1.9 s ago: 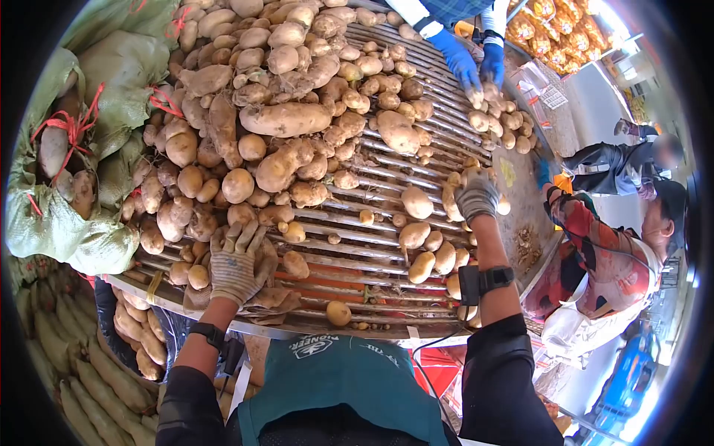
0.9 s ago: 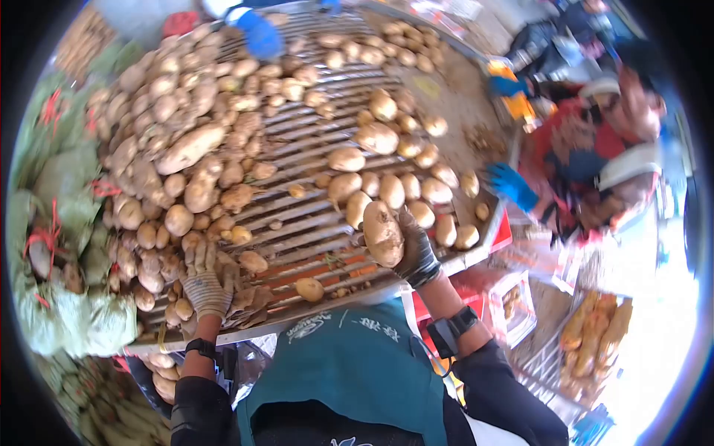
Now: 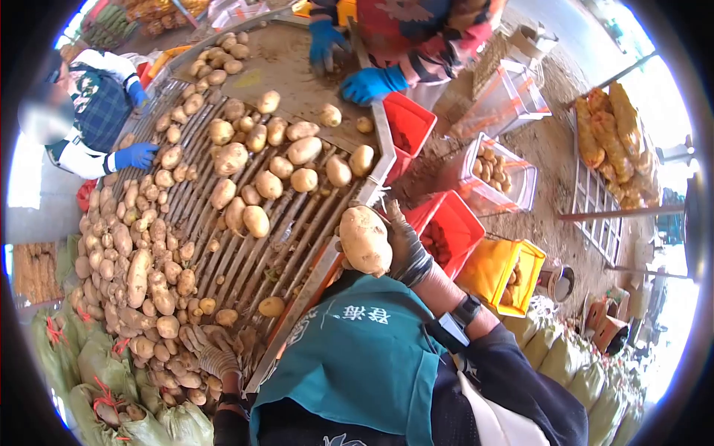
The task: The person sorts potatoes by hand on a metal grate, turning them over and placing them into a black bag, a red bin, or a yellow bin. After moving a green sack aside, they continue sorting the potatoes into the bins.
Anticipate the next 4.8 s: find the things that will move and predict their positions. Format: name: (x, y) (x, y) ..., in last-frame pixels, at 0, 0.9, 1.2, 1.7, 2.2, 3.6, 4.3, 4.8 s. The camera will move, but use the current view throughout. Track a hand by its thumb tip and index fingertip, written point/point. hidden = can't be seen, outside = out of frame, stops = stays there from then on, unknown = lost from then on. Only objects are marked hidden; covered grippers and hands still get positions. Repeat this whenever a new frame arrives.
large oval potato: (365, 240) (430, 304) (494, 312) hidden hidden hidden hidden hidden
large plump potato: (230, 159) (230, 159) (230, 159) (230, 159) (230, 159) (446, 256) hidden hidden
right hand: (398, 196)/(350, 206) (448, 297)/(433, 277) (514, 301)/(506, 296) (511, 262)/(510, 258) (316, 253)/(314, 241) (467, 235)/(449, 234) (529, 222)/(526, 219) (269, 256)/(247, 247)

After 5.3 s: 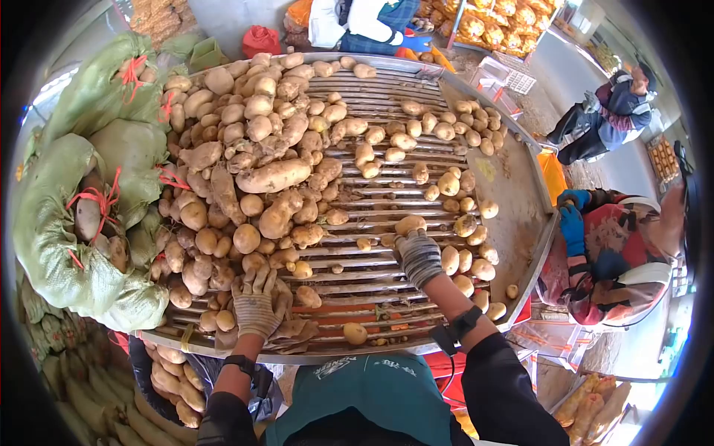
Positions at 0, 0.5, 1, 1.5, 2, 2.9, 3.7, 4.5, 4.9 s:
medium oval potato: (412, 260) (417, 270) (424, 281) (400, 339) (326, 347) (294, 365) (344, 331) hidden hidden
left hand: (283, 300)/(271, 270) (283, 299)/(272, 270) (285, 298)/(273, 267) (313, 320)/(310, 281) (333, 374)/(357, 337) (295, 378)/(326, 356) (345, 346)/(354, 302) (290, 298)/(288, 270) (285, 290)/(283, 264)
right hand: (398, 254)/(402, 242) (400, 251)/(401, 247) (424, 273)/(432, 269) (403, 334)/(411, 320) (336, 344)/(338, 322) (322, 359)/(313, 358) (366, 325)/(363, 323) (438, 396)/(442, 388) (423, 327)/(427, 318)

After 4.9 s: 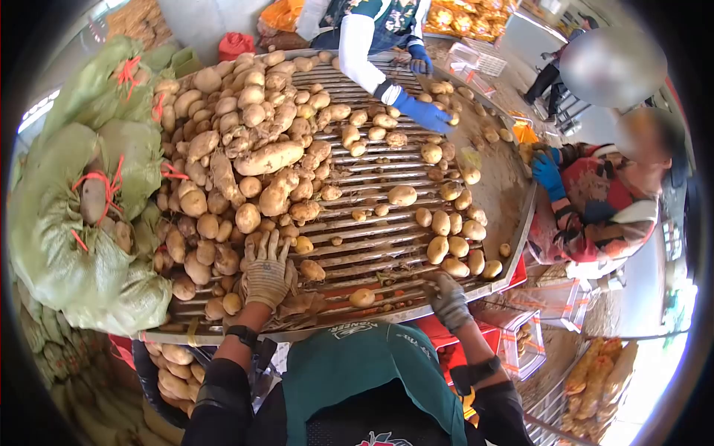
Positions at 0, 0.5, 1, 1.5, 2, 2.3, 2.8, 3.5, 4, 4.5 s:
right hand: (426, 285)/(428, 276) (354, 234)/(356, 208) (328, 179)/(330, 154) (334, 166)/(329, 159) (325, 191)/(323, 177) (319, 198)/(316, 174) (317, 194)/(320, 175) (323, 250)/(323, 217) (322, 239)/(313, 232) (357, 258)/(347, 245)

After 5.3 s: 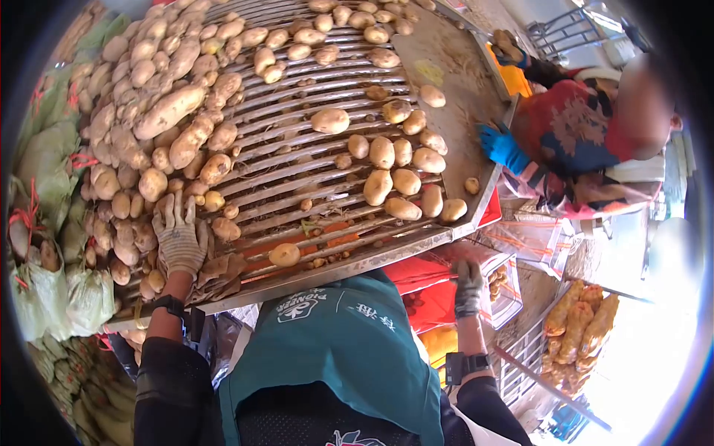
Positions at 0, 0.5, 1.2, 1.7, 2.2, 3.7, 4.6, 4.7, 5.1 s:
small yellow potato: (284, 255) (284, 255) (284, 255) (284, 255) (284, 255) (284, 255) (284, 255) (300, 235) (364, 154)
right hand: (458, 262)/(457, 258) (329, 177)/(319, 159) (244, 215)/(238, 207) (325, 224)/(326, 210) (416, 271)/(420, 259) (332, 195)/(325, 172) (355, 98)/(354, 83) (289, 164)/(286, 148) (397, 165)/(397, 156)

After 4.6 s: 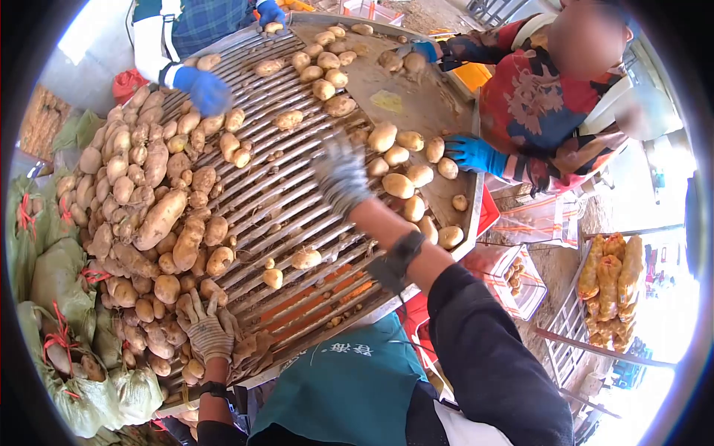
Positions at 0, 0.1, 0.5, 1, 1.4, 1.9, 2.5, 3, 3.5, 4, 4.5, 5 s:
small yellow potato: (306, 259) (314, 250) (347, 211) (371, 183) hidden hidden hidden hidden hidden hidden hidden hidden
left hand: (222, 314)/(213, 296) (222, 315)/(212, 297) (221, 314)/(211, 299) (221, 314)/(212, 296) (222, 314)/(213, 297) (222, 313)/(213, 295) (224, 315)/(212, 296) (199, 372)/(179, 352) (207, 377)/(177, 360) (208, 377)/(178, 360) (181, 368)/(151, 354) (175, 349)/(142, 319)
right hand: (321, 164)/(316, 149) (282, 245)/(275, 229) (380, 213)/(378, 203) (410, 245)/(405, 235) (366, 210)/(364, 189) (424, 177)/(430, 160) (455, 321)/(463, 313) (169, 300)/(147, 283) (108, 260)/(93, 227) (163, 253)/(157, 216) (328, 241)/(331, 216) (118, 308)/(111, 301)

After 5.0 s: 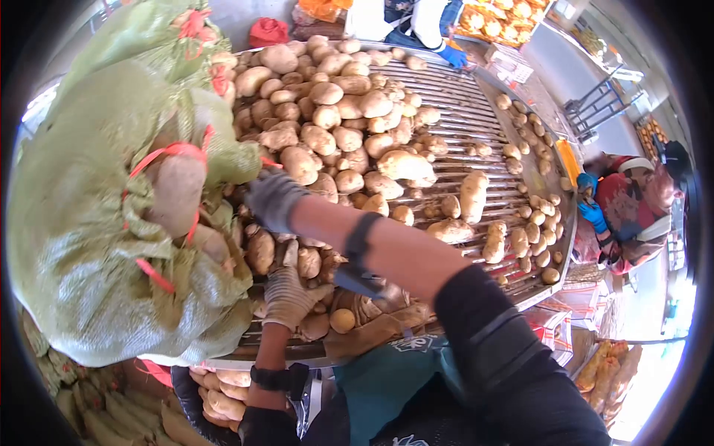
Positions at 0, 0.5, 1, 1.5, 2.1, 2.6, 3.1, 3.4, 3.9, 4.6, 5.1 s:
knobby potato with roots: hidden hidden (322, 278) (322, 278) (322, 278) (314, 275) (464, 280) (502, 301) (550, 348) (521, 365) hidden
large round potato: (267, 304) (267, 304) (267, 304) (267, 304) (267, 304) (267, 304) (305, 324) (454, 313) (527, 336) (531, 341) (516, 363)
left hand: (331, 290)/(290, 240) (357, 277)/(323, 240) (466, 237)/(449, 210) (412, 318)/(399, 286) (306, 348)/(275, 329) (322, 339)/(306, 301) (328, 331)/(304, 295) (491, 315)/(478, 278) (554, 337)/(544, 319) (554, 339)/(546, 326) (554, 310)/(542, 292)
right hand: (268, 210)/(256, 199) (294, 223)/(290, 202) (450, 187)/(445, 177) (480, 191)/(475, 170) (337, 256)/(326, 234) (331, 282)/(326, 256) (497, 262)/(462, 257) (537, 291)/(502, 274) (570, 353)/(559, 327) (540, 365)/(525, 355) (520, 360)/(514, 354)

